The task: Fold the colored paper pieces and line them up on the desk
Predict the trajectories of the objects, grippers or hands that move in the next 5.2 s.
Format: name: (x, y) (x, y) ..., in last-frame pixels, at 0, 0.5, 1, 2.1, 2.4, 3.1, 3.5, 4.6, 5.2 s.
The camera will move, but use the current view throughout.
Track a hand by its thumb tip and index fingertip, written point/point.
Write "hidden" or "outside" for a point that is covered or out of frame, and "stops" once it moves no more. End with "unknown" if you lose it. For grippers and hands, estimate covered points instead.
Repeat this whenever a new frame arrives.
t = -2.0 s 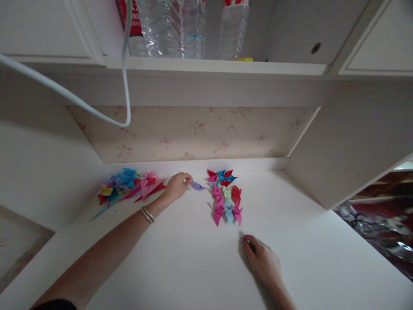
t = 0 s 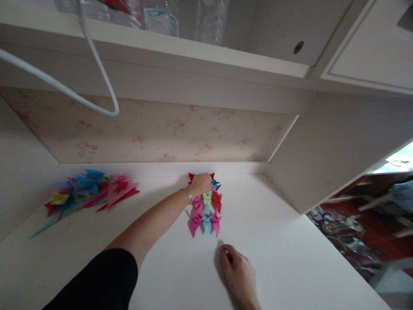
left hand: (212, 184)/(209, 184) (169, 216)/(157, 229) (147, 257)/(132, 277) (147, 261)/(131, 282) stops
right hand: (223, 248)/(219, 250) (222, 252)/(219, 251) (219, 255)/(219, 251) (217, 257)/(218, 251) (217, 256)/(217, 251) (218, 255)/(218, 250) (217, 256)/(218, 250) (217, 256)/(218, 250) (171, 244)/(172, 241)

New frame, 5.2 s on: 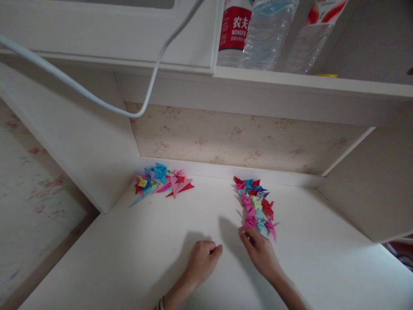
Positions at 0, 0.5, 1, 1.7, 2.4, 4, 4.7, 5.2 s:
red paper crane: (180, 179) (180, 179) (193, 191) (215, 211) (219, 231) (271, 188) (266, 186) (264, 185)
left hand: (221, 245)/(212, 260) (220, 245)/(210, 258) (216, 245)/(209, 255) (210, 226)/(208, 237) (214, 233)/(214, 233) (219, 236)/(219, 242) (215, 231)/(215, 239) (215, 232)/(215, 240)
right hand: (242, 235)/(239, 234) (181, 198)/(178, 194) unknown

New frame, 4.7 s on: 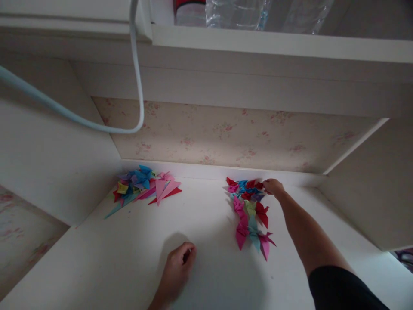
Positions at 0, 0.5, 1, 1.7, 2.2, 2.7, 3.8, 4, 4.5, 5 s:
pink folded paper triangle: (163, 189) (163, 189) (163, 189) (163, 189) (161, 185) (170, 197) (224, 300) (238, 297) (249, 287) (249, 277)
left hand: (197, 248)/(197, 257) (197, 250)/(197, 257) (197, 256)/(199, 262) (169, 195)/(171, 192) (163, 199)/(168, 194) (170, 205)/(170, 195) (239, 296)/(233, 305) (251, 293)/(257, 288) (253, 278)/(257, 271) (243, 291)/(236, 309)

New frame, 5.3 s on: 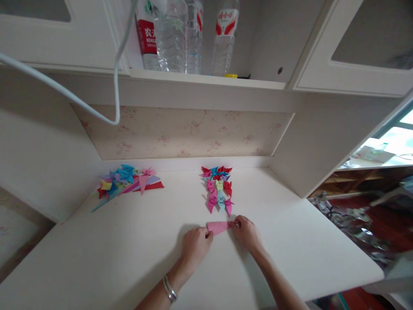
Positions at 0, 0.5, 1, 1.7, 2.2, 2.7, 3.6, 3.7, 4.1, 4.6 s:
pink folded paper triangle: (143, 182) (143, 182) (143, 182) (141, 182) (161, 213) (166, 218) (168, 221) (168, 222) (168, 221) (172, 219)
left hand: (211, 231)/(207, 239) (199, 229)/(196, 242) (151, 217)/(150, 228) (151, 215)/(149, 227) (147, 216)/(151, 213) (154, 222)/(155, 211) (157, 225)/(159, 224) (157, 225)/(161, 223) (156, 225)/(159, 226) (161, 227)/(163, 230)
right hand: (232, 222)/(234, 225) (235, 221)/(238, 218) (170, 209)/(170, 209) (146, 189)/(145, 188) (174, 219)/(172, 219) (183, 222)/(190, 211) (191, 247)/(195, 237) (201, 259)/(203, 249) (244, 245)/(244, 240) (237, 246)/(236, 241)

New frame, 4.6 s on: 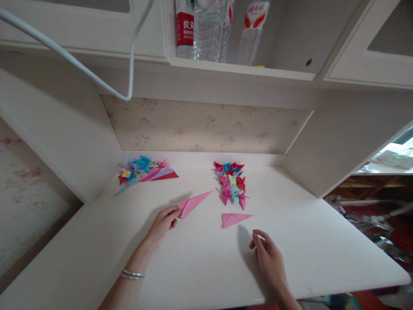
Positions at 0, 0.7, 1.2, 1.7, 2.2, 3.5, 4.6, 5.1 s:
pink folded paper triangle: (192, 205) (192, 209) (243, 219) (244, 217) (243, 218) (237, 217) stops
purple folded paper triangle: (165, 172) (165, 172) (165, 172) (165, 172) (165, 172) (165, 172) (170, 176) (200, 207)
left hand: (181, 211)/(183, 214) (182, 212)/(182, 216) (230, 218)/(228, 217) (228, 218)/(227, 218) (226, 218)/(226, 218) (168, 211)/(167, 211) (169, 208)/(167, 209) (169, 203)/(166, 210)
right hand: (254, 235)/(252, 232) (252, 235)/(249, 233) (254, 237)/(249, 236) (254, 238)/(249, 237) (253, 238)/(247, 238) (165, 182)/(164, 181) (171, 167)/(169, 171) (212, 202)/(213, 209)

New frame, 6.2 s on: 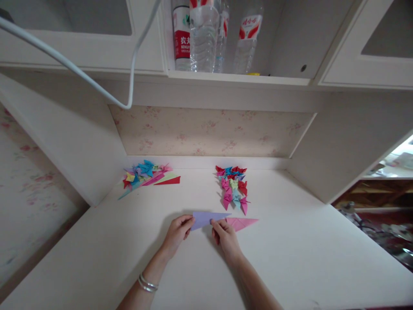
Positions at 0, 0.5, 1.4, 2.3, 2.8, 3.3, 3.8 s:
purple folded paper triangle: (205, 220) (205, 219) (218, 214) (242, 223) stops
left hand: (195, 218)/(196, 223) (194, 218)/(196, 222) (194, 220)/(195, 221) (195, 220)/(196, 221) (196, 221)/(197, 222) (192, 211)/(193, 213) unknown
right hand: (213, 220)/(213, 234) (213, 220)/(215, 234) (228, 217)/(226, 229) (250, 223)/(249, 232) (249, 225)/(249, 232) (248, 223)/(247, 233) (249, 219)/(246, 229)

